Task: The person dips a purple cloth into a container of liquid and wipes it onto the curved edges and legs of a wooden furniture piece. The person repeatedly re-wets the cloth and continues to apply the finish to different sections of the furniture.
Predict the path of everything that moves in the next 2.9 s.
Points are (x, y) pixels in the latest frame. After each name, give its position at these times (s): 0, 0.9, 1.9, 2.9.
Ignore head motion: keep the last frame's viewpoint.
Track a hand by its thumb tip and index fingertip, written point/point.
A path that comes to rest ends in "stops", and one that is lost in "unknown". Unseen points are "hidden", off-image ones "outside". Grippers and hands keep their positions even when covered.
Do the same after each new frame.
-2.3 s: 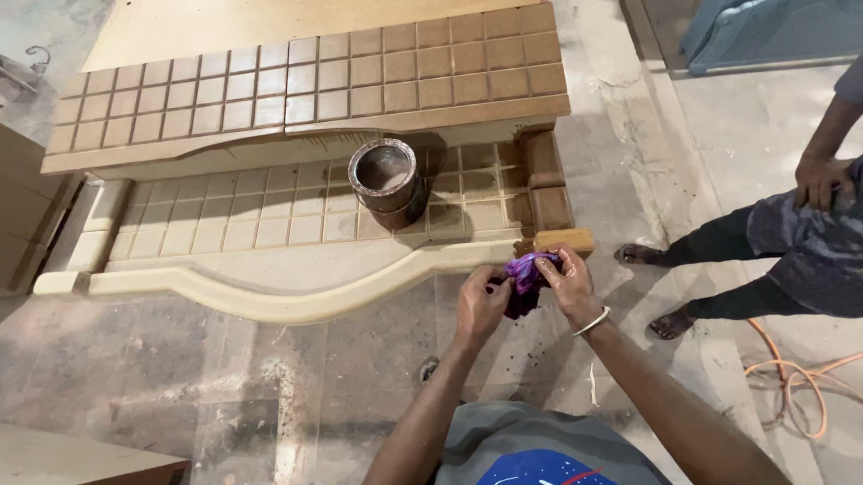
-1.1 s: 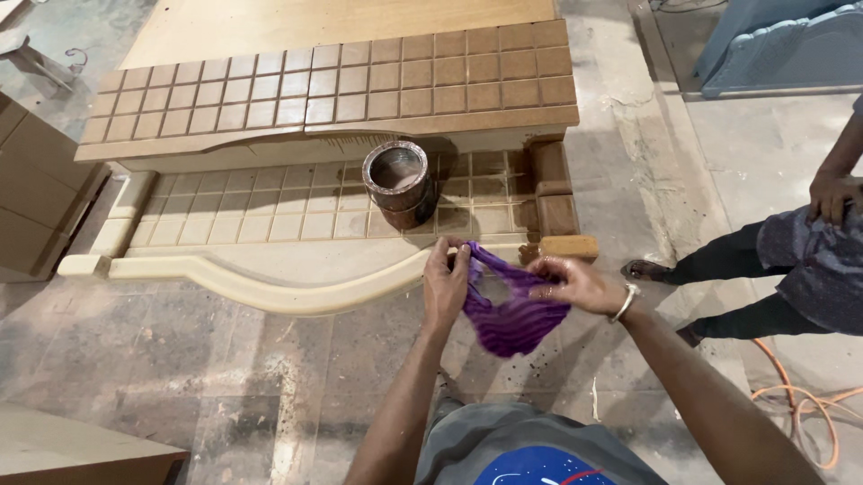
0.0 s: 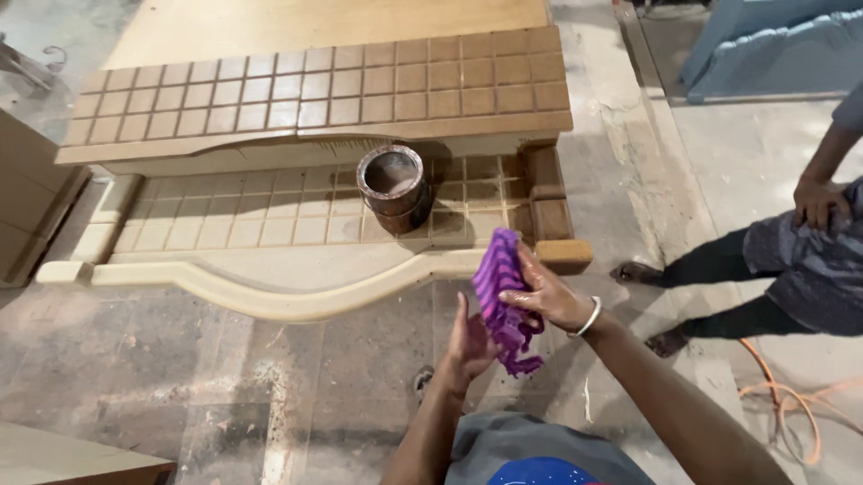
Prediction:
purple striped cloth: (504, 296) (524, 320) (529, 326) (510, 307)
left hand: (459, 292)/(508, 299) (464, 303)/(475, 312) (483, 325)/(486, 324) (498, 301)/(493, 293)
right hand: (498, 295)/(503, 228) (544, 296)/(536, 293) (537, 300)/(526, 306) (532, 296)/(514, 299)

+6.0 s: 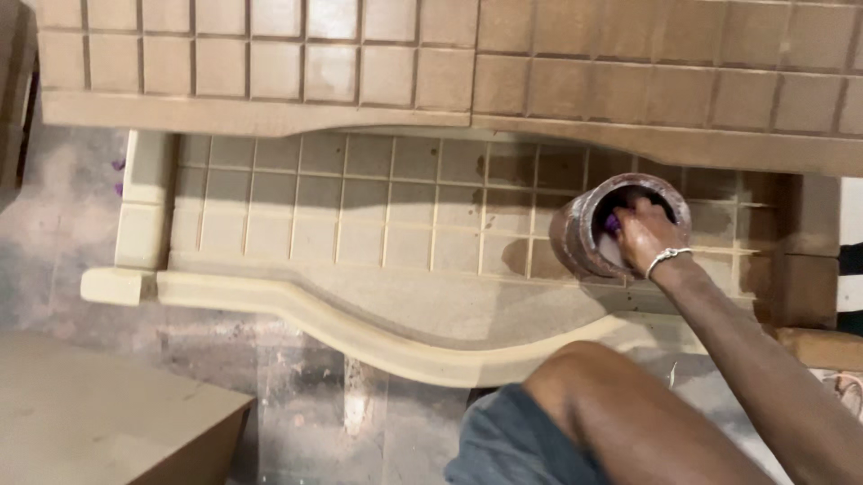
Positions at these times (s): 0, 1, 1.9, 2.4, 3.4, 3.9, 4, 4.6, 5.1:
purple striped cloth: (614, 224) (639, 228) (658, 246) (669, 321) (613, 346) (628, 352) (628, 355) (614, 344) (646, 341)
left hand: outside (560, 267)/(565, 259) (565, 289)/(572, 284) (617, 310)/(622, 306) (667, 403)/(679, 407) (652, 402)/(668, 403) (651, 400)/(666, 400) (729, 331)/(749, 311) (735, 329)/(750, 316)
right hand: (617, 232)/(613, 211) (632, 221)/(635, 207) (657, 244)/(657, 224) (691, 333)/(679, 302) (597, 348)/(622, 348) (617, 349)/(639, 353) (617, 350)/(637, 354) (604, 343)/(630, 346) (631, 337)/(666, 349)

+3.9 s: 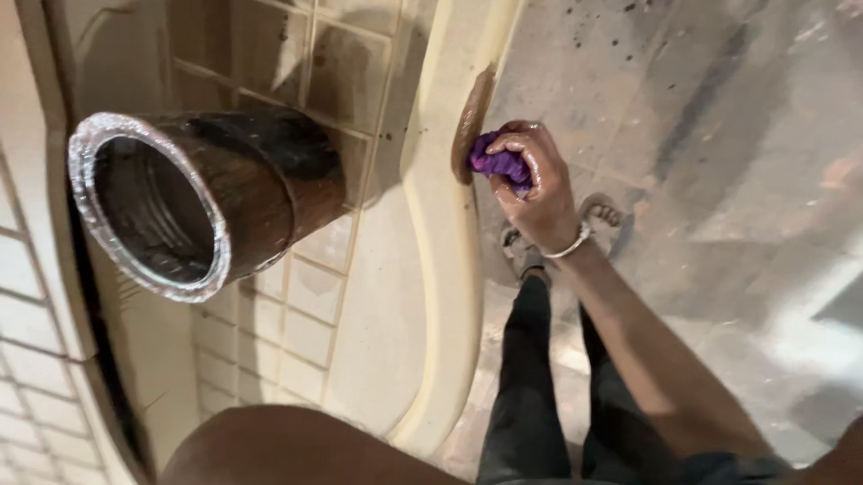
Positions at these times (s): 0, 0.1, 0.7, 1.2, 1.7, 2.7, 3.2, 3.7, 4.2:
purple striped cloth: (498, 159) (506, 158) (490, 167) (502, 102) outside outside outside outside (498, 132)
left hand: (566, 189)/(578, 159) (559, 192)/(570, 162) outside outside outside outside outside outside outside
right hand: (491, 174)/(498, 146) (496, 171)/(502, 147) (487, 179)/(499, 141) (491, 127)/(526, 65) outside outside outside outside (515, 152)/(491, 110)

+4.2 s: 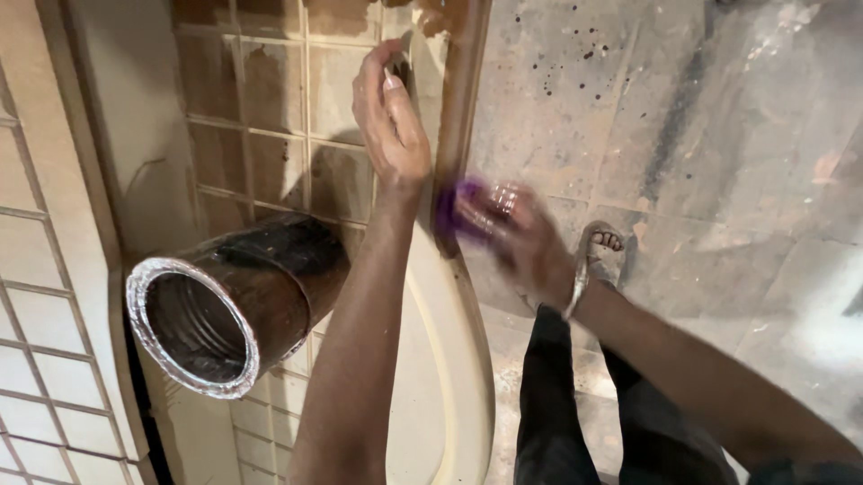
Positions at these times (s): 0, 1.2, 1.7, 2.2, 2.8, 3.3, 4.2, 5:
purple striped cloth: (467, 213) (505, 271) (216, 312) (275, 302) (351, 269) (493, 284) (485, 281) (497, 307)
left hand: (390, 80)/(394, 43) (389, 223)/(377, 192) (370, 363)/(361, 339) (379, 374)/(373, 352) (401, 378)/(383, 351) (425, 294)/(412, 266) (433, 313)/(431, 267) (412, 247)/(413, 204)
right hand: (485, 224)/(455, 199) (536, 276)/(494, 243) (230, 323)/(236, 311) (259, 297)/(243, 283) (367, 256)/(343, 246) (495, 295)/(487, 261) (512, 305)/(490, 279) (505, 321)/(492, 297)

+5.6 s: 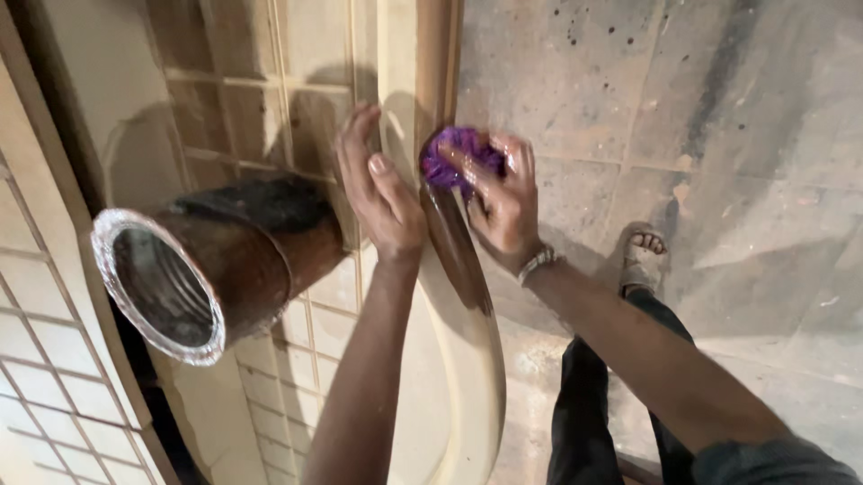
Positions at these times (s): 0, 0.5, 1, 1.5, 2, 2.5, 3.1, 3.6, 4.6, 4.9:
purple striped cloth: (458, 158) (461, 56) outside outside (402, 265) (182, 380) (307, 455) (397, 377) (505, 358) (497, 276)
open metal can of wood finish: (216, 267) (216, 267) (216, 267) (216, 267) (212, 271) (262, 270) (322, 420) (298, 464) stops
left hand: (377, 161)/(374, 117) (380, 156)/(371, 112) (374, 160)/(358, 115) (353, 225)/(355, 176) (233, 336)/(243, 305) (273, 303)/(241, 290) (325, 439)/(296, 417) (299, 484)/(279, 461) (429, 346)/(406, 305) (443, 340)/(413, 309)
right hand: (468, 186)/(449, 145) (474, 93)/(485, 38) (467, 3)/outside outside (411, 266)/(381, 219) (177, 377)/(140, 351) (296, 449)/(273, 432) (406, 375)/(392, 349) (517, 379)/(492, 372) (517, 296)/(488, 276)

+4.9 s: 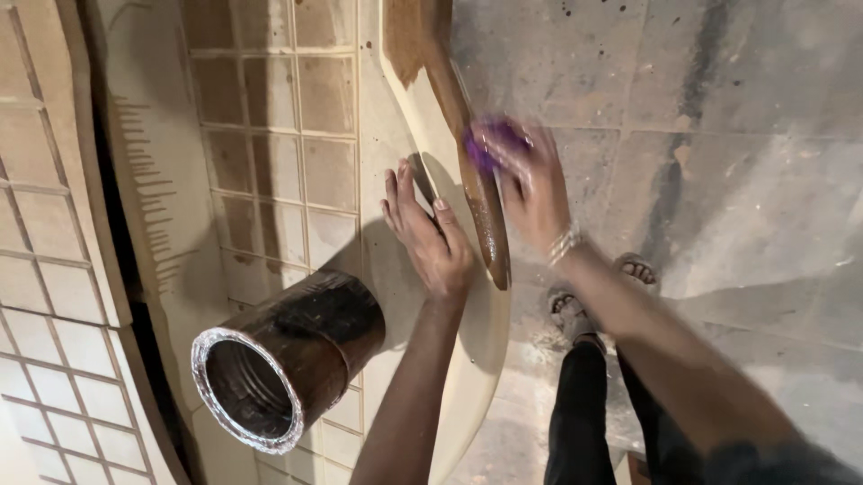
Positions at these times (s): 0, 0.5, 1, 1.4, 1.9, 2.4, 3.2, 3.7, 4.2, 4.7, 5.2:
purple striped cloth: (494, 143) (518, 254) (520, 239) (461, 48) (510, 255) (471, 130) (450, 79) (437, 46) (467, 183) (494, 304) (287, 432)
left hand: (437, 197)/(405, 163) (440, 197)/(409, 163) (438, 194)/(411, 159) (434, 195)/(410, 160) (419, 217)/(407, 172) (410, 235)/(396, 196) (411, 195)/(390, 157) (416, 196)/(395, 159) (410, 196)/(389, 158) (391, 242)/(393, 195) (437, 421)/(420, 385)
right hand: (515, 174)/(483, 135) (528, 269)/(508, 237) (518, 259)/(514, 226) (479, 82)/(460, 46) (510, 267)/(489, 254) (502, 168)/(457, 160) unknown

